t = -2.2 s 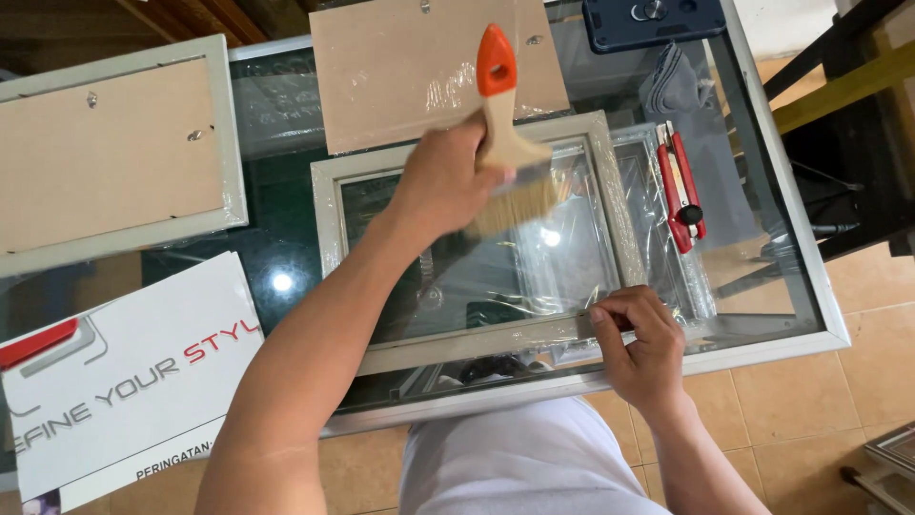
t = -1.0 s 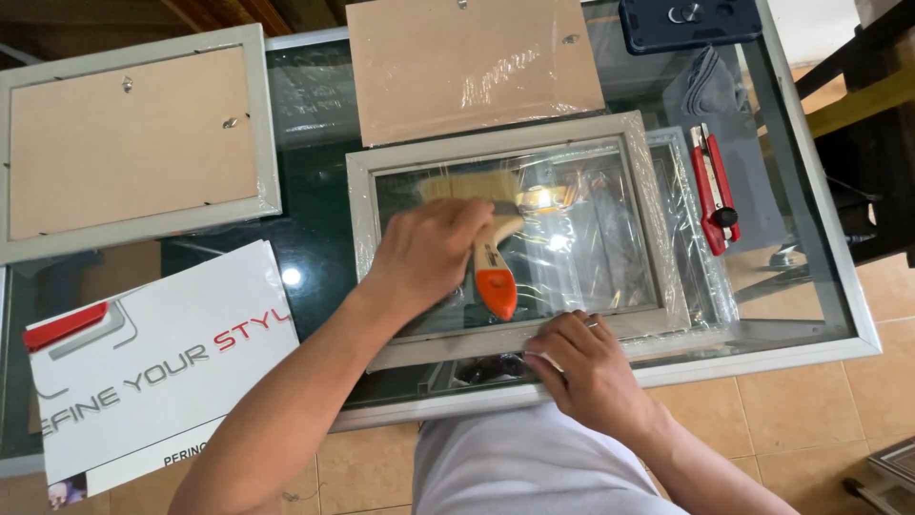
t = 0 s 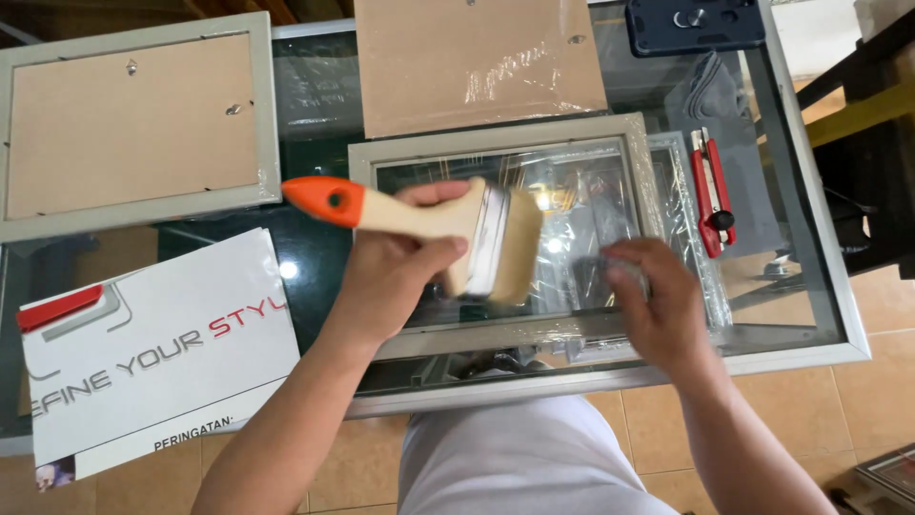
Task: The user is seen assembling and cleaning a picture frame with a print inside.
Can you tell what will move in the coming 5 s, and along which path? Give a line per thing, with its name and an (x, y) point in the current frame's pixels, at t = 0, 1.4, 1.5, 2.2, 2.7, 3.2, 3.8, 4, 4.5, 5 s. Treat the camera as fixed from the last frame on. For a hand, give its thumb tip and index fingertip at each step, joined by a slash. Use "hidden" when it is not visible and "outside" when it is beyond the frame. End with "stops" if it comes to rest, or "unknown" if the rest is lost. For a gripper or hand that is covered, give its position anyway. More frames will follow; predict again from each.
paintbrush with orange-tipped wooden handle: (436, 225) (391, 175) (466, 202) (432, 247) (485, 271) (466, 287) (468, 244) (441, 162) (421, 358) (434, 169)
left hand: (464, 246)/(461, 193) (413, 197)/(406, 163) (508, 216)/(493, 187) (452, 263)/(447, 236) (527, 283)/(517, 257) (489, 306)/(486, 280) (452, 266)/(444, 226) (329, 120)/(328, 117) (355, 139)/(351, 132) (359, 139)/(354, 131)
right hand: (614, 270)/(610, 253) (649, 232)/(660, 194) (668, 227)/(666, 190) (668, 229)/(669, 185) (668, 231)/(668, 185) (674, 237)/(665, 185) (446, 292)/(420, 262) (418, 201)/(404, 162) (409, 372)/(377, 343) (412, 184)/(407, 143)

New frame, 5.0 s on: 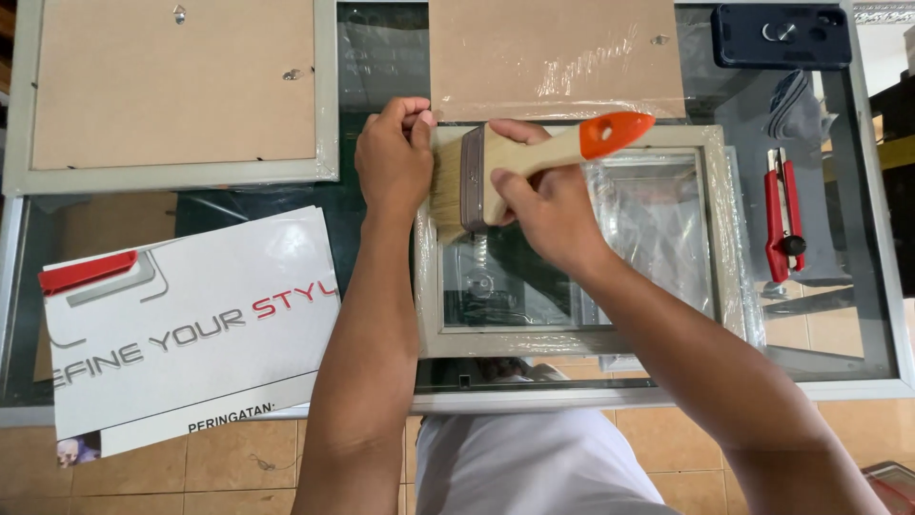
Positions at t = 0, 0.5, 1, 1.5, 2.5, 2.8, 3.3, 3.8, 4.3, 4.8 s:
paintbrush with orange-tipped wooden handle: (522, 160) (722, 154) (697, 156) (621, 221) (643, 264) (844, 277) (743, 233) (683, 153) (602, 252) (557, 356)
left hand: (428, 116)/(423, 107) (442, 121)/(425, 108) (441, 120)/(428, 107) (439, 118)/(428, 109) (434, 114)/(425, 107) (442, 116)/(431, 109) (452, 124)/(430, 108) (458, 124)/(431, 108) (434, 111)/(427, 105) (429, 109)/(421, 101)
right hand: (498, 174)/(495, 129) (707, 172)/(698, 126) (666, 167)/(669, 124) (600, 230)/(594, 182) (622, 276)/(612, 225) (802, 287)/(800, 235) (730, 252)/(720, 226) (661, 171)/(653, 135) (592, 273)/(564, 254) (599, 384)/(544, 377)

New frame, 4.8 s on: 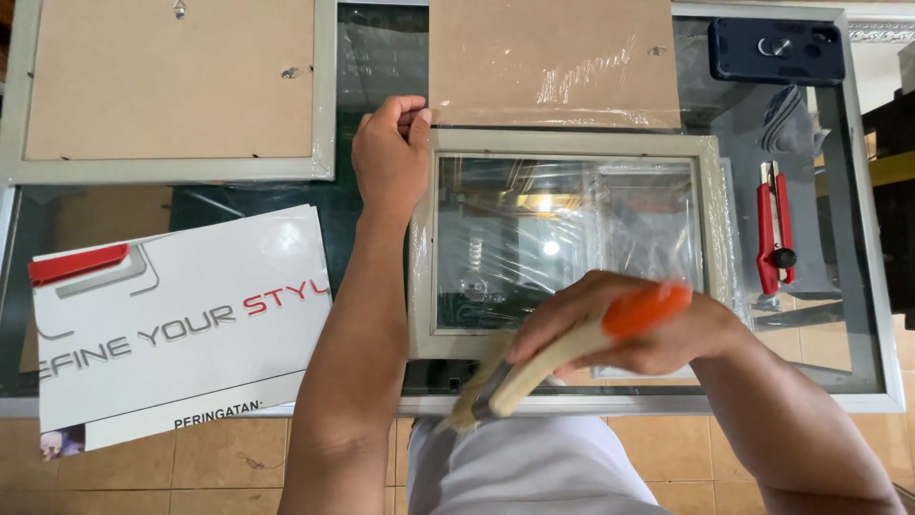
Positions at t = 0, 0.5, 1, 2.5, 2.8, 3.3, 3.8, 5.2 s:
paintbrush with orange-tipped wooden handle: (543, 360) (551, 246) (590, 155) (568, 192) (384, 199) (641, 254) (463, 187) (428, 164)
left hand: (426, 112)/(419, 104) (577, 256)/(585, 208) (597, 161)/(581, 141) (584, 204)/(579, 196) (404, 211)/(396, 204) (657, 260)/(648, 256) (471, 203)/(479, 177) (445, 172)/(442, 158)
right hand: (584, 390)/(530, 381) (602, 211)/(591, 175) (699, 145)/(700, 130) (685, 153)/(704, 124) (673, 155)/(690, 126) (686, 150)/(705, 122) (674, 155)/(691, 128) (678, 150)/(697, 123)

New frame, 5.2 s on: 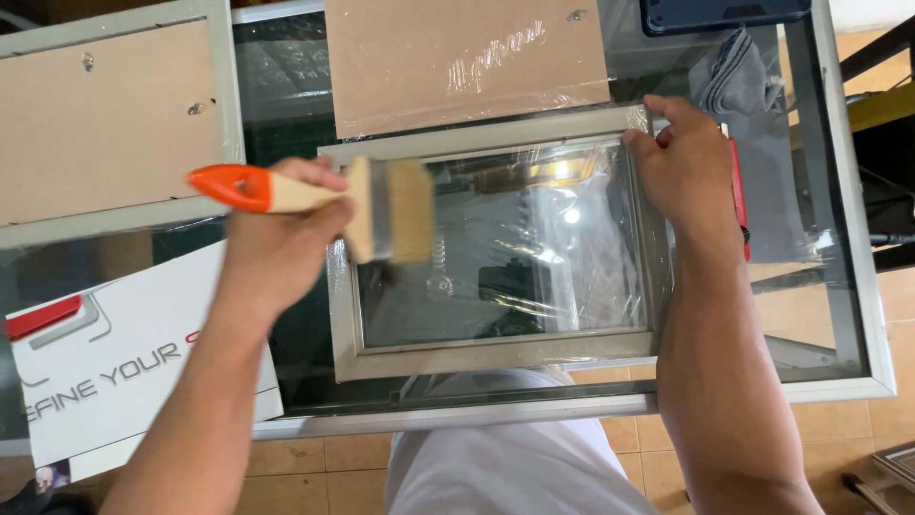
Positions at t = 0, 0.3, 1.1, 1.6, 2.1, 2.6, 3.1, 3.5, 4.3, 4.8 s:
paintbrush with orange-tipped wooden handle: (329, 200) (424, 211) (257, 301) (563, 273) (340, 269) (395, 213) (540, 214) (430, 185) (441, 309) outside
left hand: (349, 206)/(344, 192) (446, 211)/(431, 204) (301, 305)/(292, 292) (582, 274)/(574, 275) (361, 283)/(337, 255) (334, 145)/(331, 134) (347, 143)/(342, 131) (355, 146)/(346, 134) (355, 145)/(348, 133) (363, 141)/(357, 129)
right hand: (630, 135)/(652, 98) (642, 119)/(649, 100) (633, 130)/(654, 95) (639, 128)/(659, 91) (625, 134)/(646, 83) (394, 224)/(369, 197) (518, 240)/(502, 164) (419, 200)/(426, 152) (421, 326)/(424, 270) (893, 246)/outside

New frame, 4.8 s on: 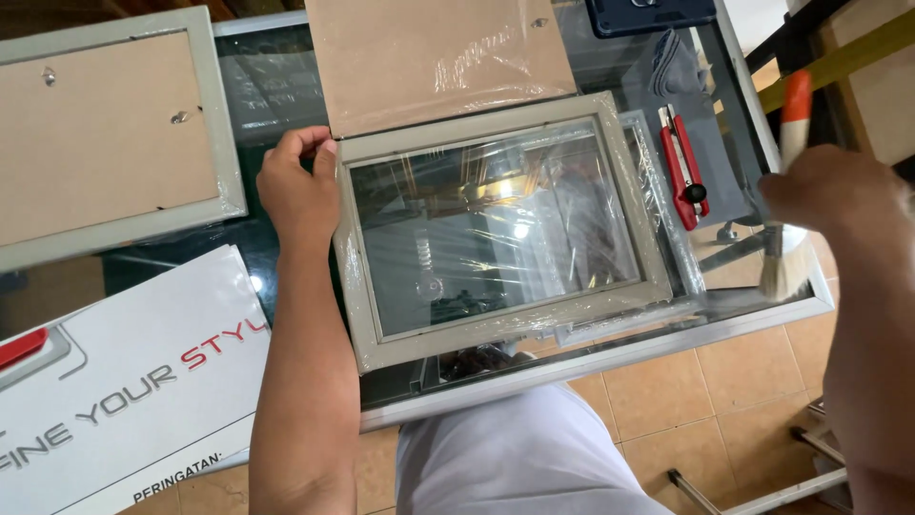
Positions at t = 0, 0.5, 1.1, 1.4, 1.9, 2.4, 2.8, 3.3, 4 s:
paintbrush with orange-tipped wooden handle: (789, 186) (767, 188) (741, 191) stops
gray cleaning cloth: (678, 64) (668, 62) (580, 153) (574, 142) (451, 162) (325, 185) (325, 246) (402, 252) (340, 193)
left hand: (331, 143)/(323, 133) (331, 147)/(322, 136) (327, 145)/(323, 143) (328, 143)/(317, 141) (326, 146)/(317, 149) (321, 146)/(313, 151) (324, 145)/(315, 151) stops
right hand: (771, 187)/(806, 202) (673, 64)/(702, 77) (615, 160)/(614, 121) (602, 148)/(604, 123) (497, 168)/(498, 156) (381, 195)/(364, 174) (388, 245)/(359, 241) (470, 247)/(436, 227) (397, 205)/(378, 182)

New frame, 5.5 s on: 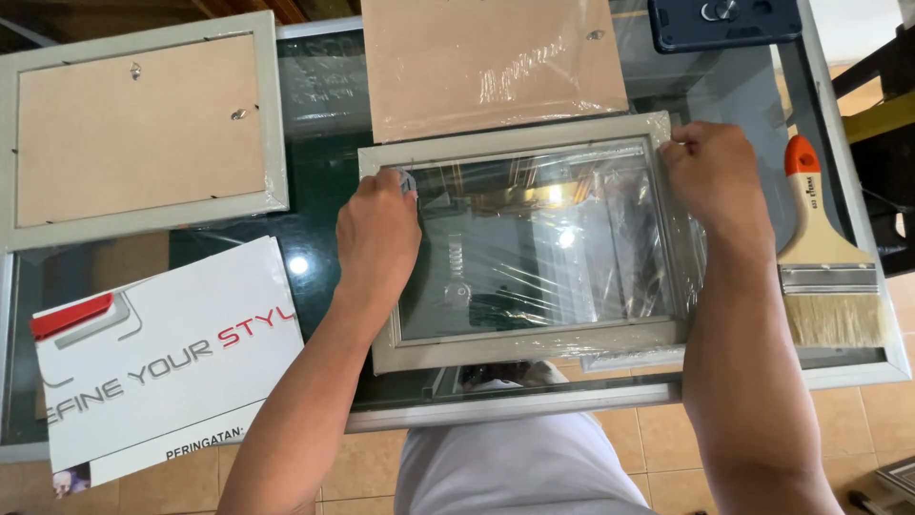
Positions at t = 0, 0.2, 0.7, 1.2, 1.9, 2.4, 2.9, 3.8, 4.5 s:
gray cleaning cloth: (406, 182) (412, 174) (442, 170) (518, 155) (597, 152) (627, 150) (649, 259) (459, 317) (519, 227)
left hand: (412, 194)/(390, 177) (420, 197)/(410, 172) (448, 206)/(432, 162) (518, 198)/(517, 152) (598, 191)/(597, 153) (606, 173)/(633, 147) (631, 262)/(651, 265) (404, 323)/(460, 337) (464, 266)/(468, 237)
right hand: (666, 143)/(676, 134) (672, 142)/(672, 132) (666, 145)/(667, 128) (661, 150)/(668, 127) (663, 150)/(664, 131) (652, 140)/(667, 134) (652, 139)/(665, 133) (655, 145)/(669, 134) (535, 245)/(527, 194)

